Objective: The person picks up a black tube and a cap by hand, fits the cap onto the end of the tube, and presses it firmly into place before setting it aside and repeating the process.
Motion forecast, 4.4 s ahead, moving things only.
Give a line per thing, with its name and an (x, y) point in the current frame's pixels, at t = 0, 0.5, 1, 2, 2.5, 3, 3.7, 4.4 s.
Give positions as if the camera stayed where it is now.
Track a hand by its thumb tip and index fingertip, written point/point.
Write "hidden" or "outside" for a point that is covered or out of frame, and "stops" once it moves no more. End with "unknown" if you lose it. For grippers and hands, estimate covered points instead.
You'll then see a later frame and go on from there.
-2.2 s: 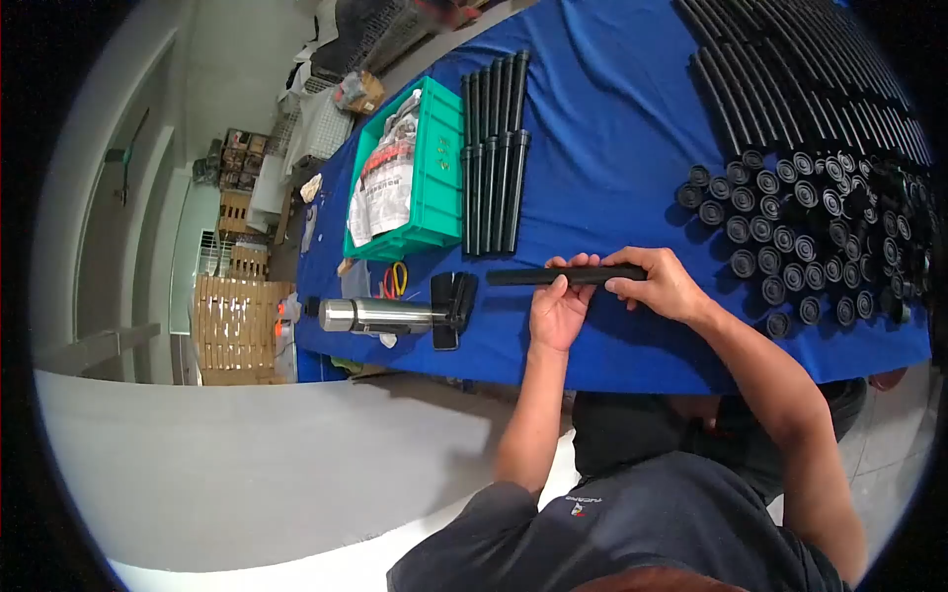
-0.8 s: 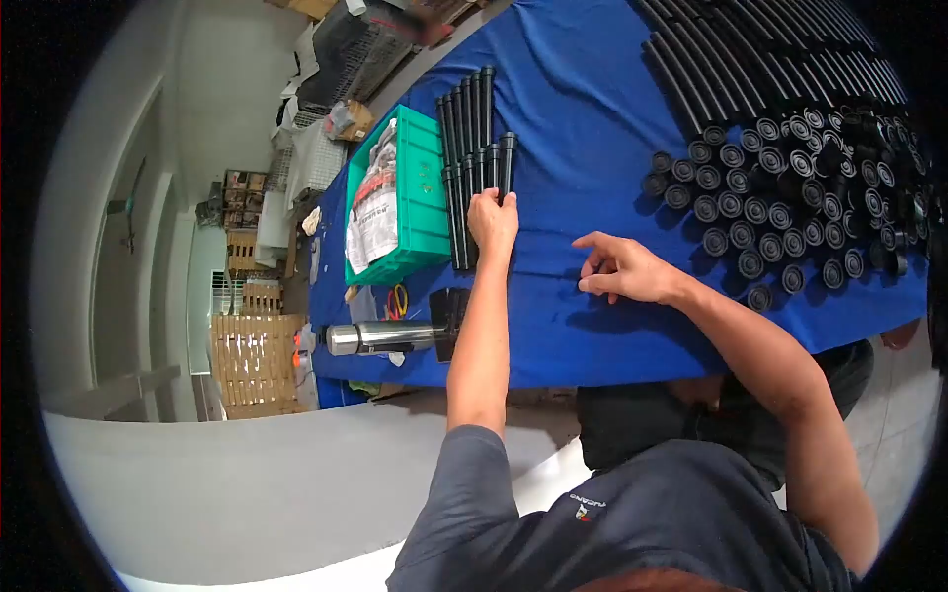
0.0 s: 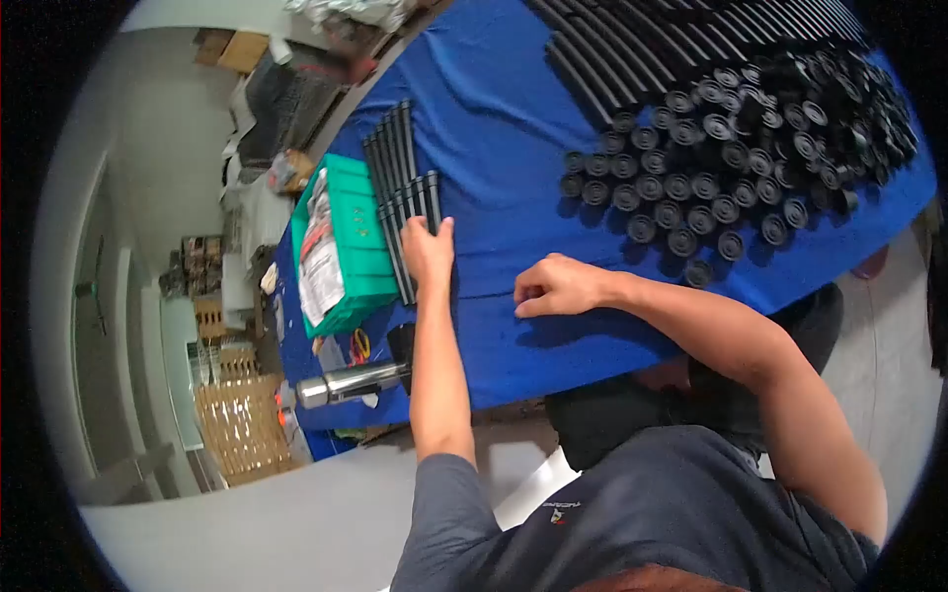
black round cap: hidden hidden hidden (596, 127) (530, 202) (525, 201) (534, 187) (534, 187)
left hand: (448, 222)/(421, 222) (629, 150)/(617, 115) (741, 181)/(736, 127) (616, 145)/(603, 108) (547, 214)/(530, 191) (541, 214)/(521, 191) (525, 181)/(521, 144) (755, 123)/(755, 94)

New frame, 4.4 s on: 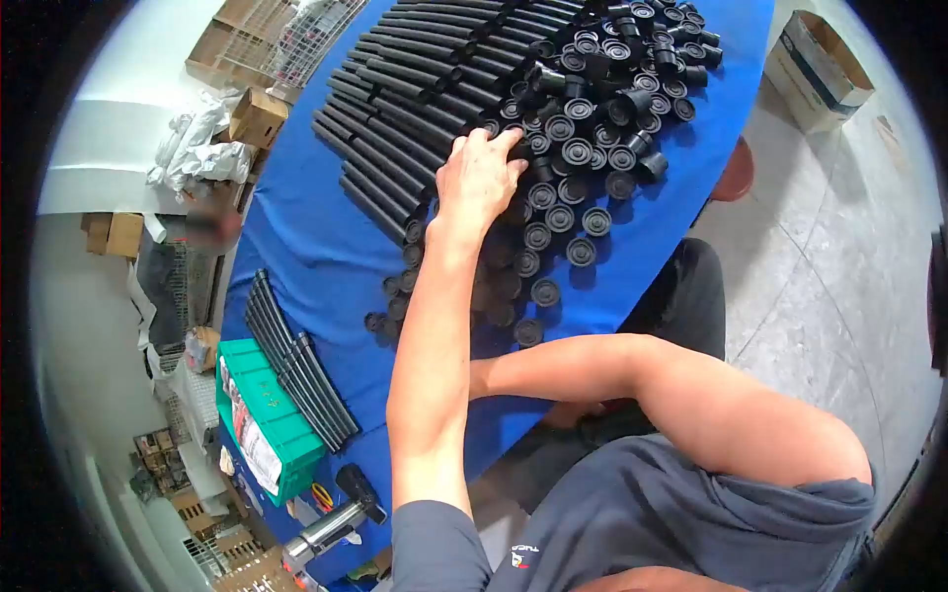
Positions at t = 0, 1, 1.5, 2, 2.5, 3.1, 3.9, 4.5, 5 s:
black round cap: (517, 149) (368, 291) (365, 294) (362, 297) stops
black tube: (372, 210) (372, 210) (372, 210) (358, 236) (307, 264) (378, 423) (347, 399) stops
black tube: hidden hidden hidden (372, 193) (372, 193) (372, 193) (370, 196) (367, 206) (346, 213)
black tube: hidden hidden hidden (381, 180) (381, 180) (381, 180) (381, 180) (374, 194) (352, 202)
left hand: (521, 162)/(512, 132) (370, 304)/(365, 274) (361, 268)/(360, 229) (377, 234)/(357, 223) (316, 258)/(294, 251) (405, 431)/(369, 416) (366, 218)/(368, 179) (362, 226)/(372, 185) (375, 215)/(358, 196)
right hand: (425, 432)/(402, 419) (419, 436)/(420, 424) (420, 437)/(420, 426) (415, 437)/(411, 427) (418, 437)/(419, 424) (449, 475)/(454, 456) (463, 473)/(471, 457) stops

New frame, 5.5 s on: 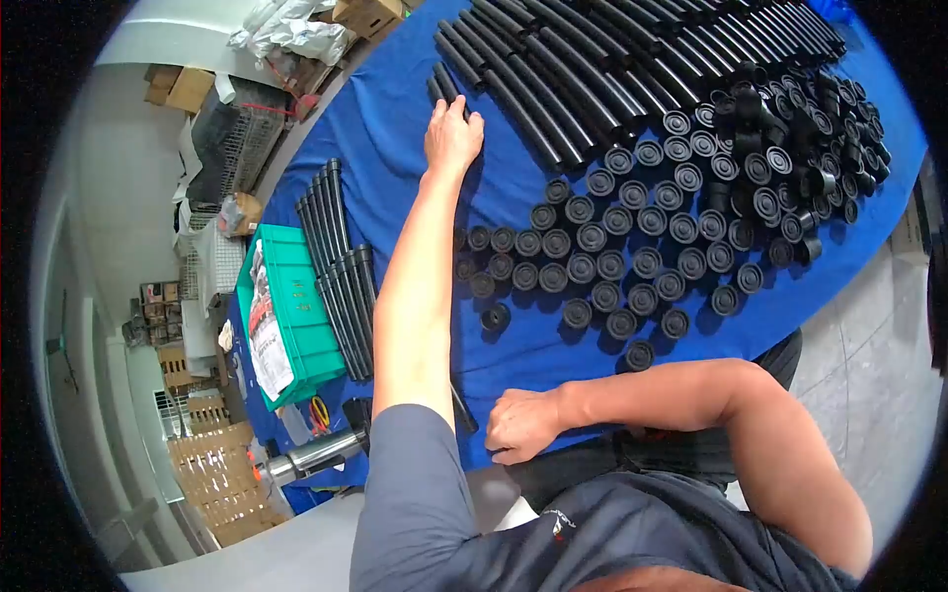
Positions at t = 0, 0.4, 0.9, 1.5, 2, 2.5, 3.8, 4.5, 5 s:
black tube: (446, 123) (441, 115) (430, 122) (426, 127) (430, 128) (428, 128) (420, 140) (414, 147) (408, 152)
black tube: (458, 110) (456, 107) (444, 114) (437, 117) (441, 118) (441, 121) (431, 126) (425, 136) (416, 141)
black tube: (459, 61) (459, 61) (439, 69) (434, 82) (432, 88) (431, 91) (424, 96) (415, 113) (402, 120)
black tube: (523, 117) (523, 117) (523, 117) (523, 117) (523, 117) (523, 117) (469, 147) (449, 167) (427, 180)
black tube: (542, 110) (542, 110) (542, 110) (542, 110) (542, 110) (542, 110) (494, 141) (474, 156) (457, 158)
left hand: (474, 115)/(457, 97) (478, 112)/(457, 81) (462, 110)/(446, 81) (462, 120)/(450, 97) (474, 124)/(459, 103) (465, 124)/(454, 106) (454, 141)/(467, 107) (473, 131)/(433, 108) (466, 135)/(426, 112)

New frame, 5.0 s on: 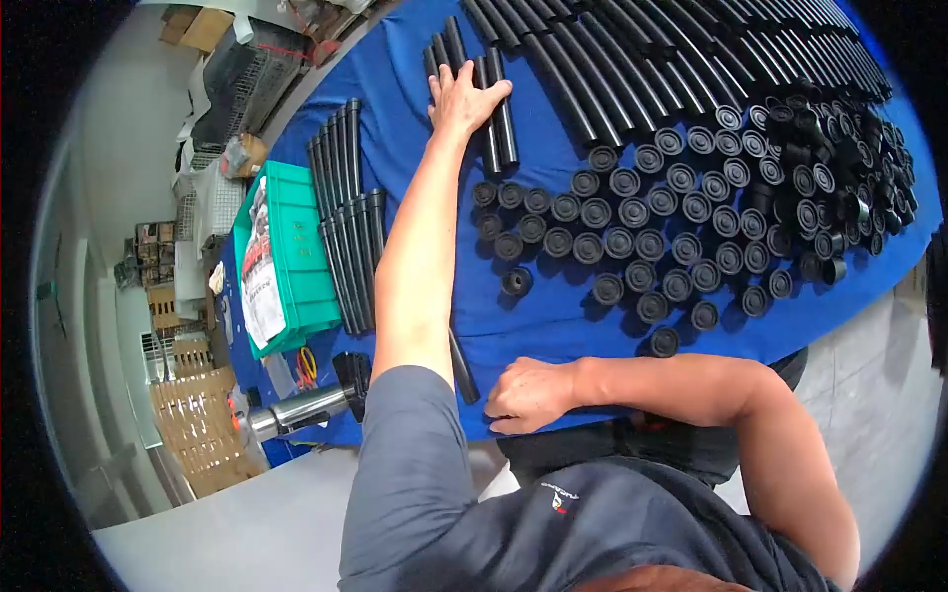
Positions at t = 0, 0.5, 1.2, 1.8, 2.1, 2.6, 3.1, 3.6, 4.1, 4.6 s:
black tube: (440, 98) (425, 107) (416, 161) (422, 207) (430, 233) (456, 276) (472, 300) (474, 314) (480, 328) (493, 323)
black tube: (450, 87) (436, 93) (426, 139) (425, 182) (435, 207) (460, 253) (477, 276) (474, 279) (483, 296) (495, 291)
black tube: (458, 52) (450, 48) (435, 92) (435, 136) (442, 162) (464, 214) (478, 241) (493, 264) (504, 292) (514, 289)
black tube: (487, 115) (458, 110) (450, 178) (459, 232) (478, 263) (521, 321) (539, 353) (537, 333) (526, 288) (530, 283)
black tube: (504, 107) (471, 112) (467, 165) (475, 219) (489, 244) (524, 259) stops
left hand: (507, 89)/(465, 60) (489, 98)/(455, 68) (476, 143)/(446, 120) (473, 195)/(449, 171) (484, 222)/(462, 202) (511, 295)/(492, 262) (522, 314)/(505, 280) (520, 336)/(514, 308) (511, 344)/(489, 316) (446, 358)/(428, 339)
right hand: (501, 428)/(512, 413) (499, 428)/(513, 412) (502, 430)/(512, 413) (503, 435)/(517, 414) (498, 426)/(519, 406) (525, 365)/(525, 354) (529, 455)/(533, 396) (554, 425)/(528, 395) (553, 376)/(550, 351) (564, 370)/(573, 360)

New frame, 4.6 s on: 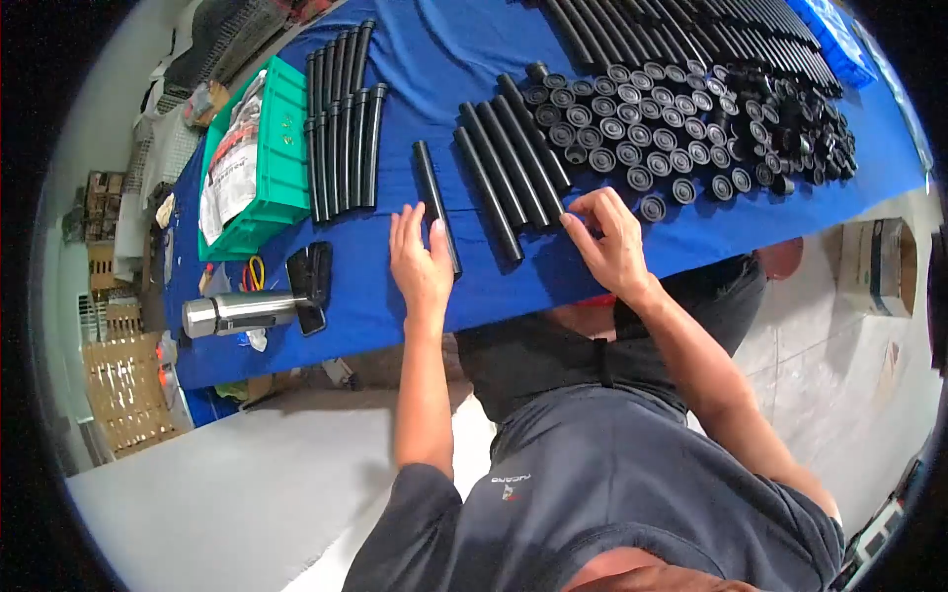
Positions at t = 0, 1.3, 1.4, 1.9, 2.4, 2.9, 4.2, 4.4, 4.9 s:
black round cap: (536, 71) hidden hidden (541, 66) (538, 45) (599, 229) (595, 219) stops
black tube: (436, 207) (467, 189) (466, 188) (459, 186) (463, 187) (468, 186) (442, 199) (455, 249) (422, 268)
left hand: (438, 220)/(419, 204) (455, 193)/(446, 179) (453, 193)/(444, 179) (452, 194)/(443, 182) (451, 195)/(445, 182) (453, 195)/(446, 182) (451, 188)/(431, 164) (457, 235)/(446, 225) (407, 252)/(409, 245)
right hand: (568, 219)/(578, 208) (477, 145)/(460, 127) (495, 71)/(499, 58) (527, 70)/(538, 50) (523, 56)/(530, 26) (594, 247)/(602, 210) (561, 279)/(566, 274) (561, 283)/(562, 273) (522, 278)/(511, 263)

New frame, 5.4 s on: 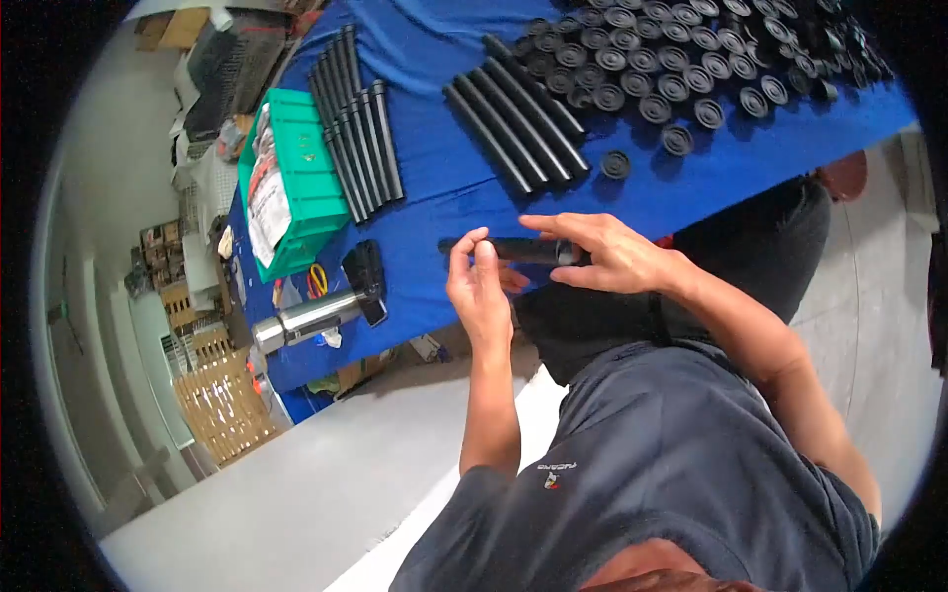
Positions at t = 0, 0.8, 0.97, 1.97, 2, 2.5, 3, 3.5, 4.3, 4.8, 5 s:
black round cap: (615, 164) (615, 164) (615, 164) (615, 164) (615, 164) (615, 164) (615, 164) (615, 164) (615, 164) (611, 168) (596, 192)
black tube: (511, 250) (554, 256) (555, 251) (479, 229) (477, 230) (533, 242) (539, 246) (545, 235) (507, 247) (473, 237) (472, 235)
left hand: (480, 243)/(486, 232) (548, 281)/(534, 261) (545, 275)/(537, 255) (504, 245)/(502, 218) (484, 237)/(487, 210) (532, 254)/(496, 240) (532, 269)/(522, 245) (538, 253)/(531, 232) (521, 245)/(531, 225) (511, 235)/(497, 212) (514, 235)/(493, 209)
right hand: (566, 269)/(528, 229) (571, 279)/(555, 247) (571, 273)/(558, 244) (565, 282)/(540, 223) (564, 286)/(536, 222) (564, 253)/(550, 225) (573, 259)/(546, 221) (569, 249)/(550, 215) (574, 268)/(582, 215) (603, 181)/(595, 144) (595, 211)/(587, 174)

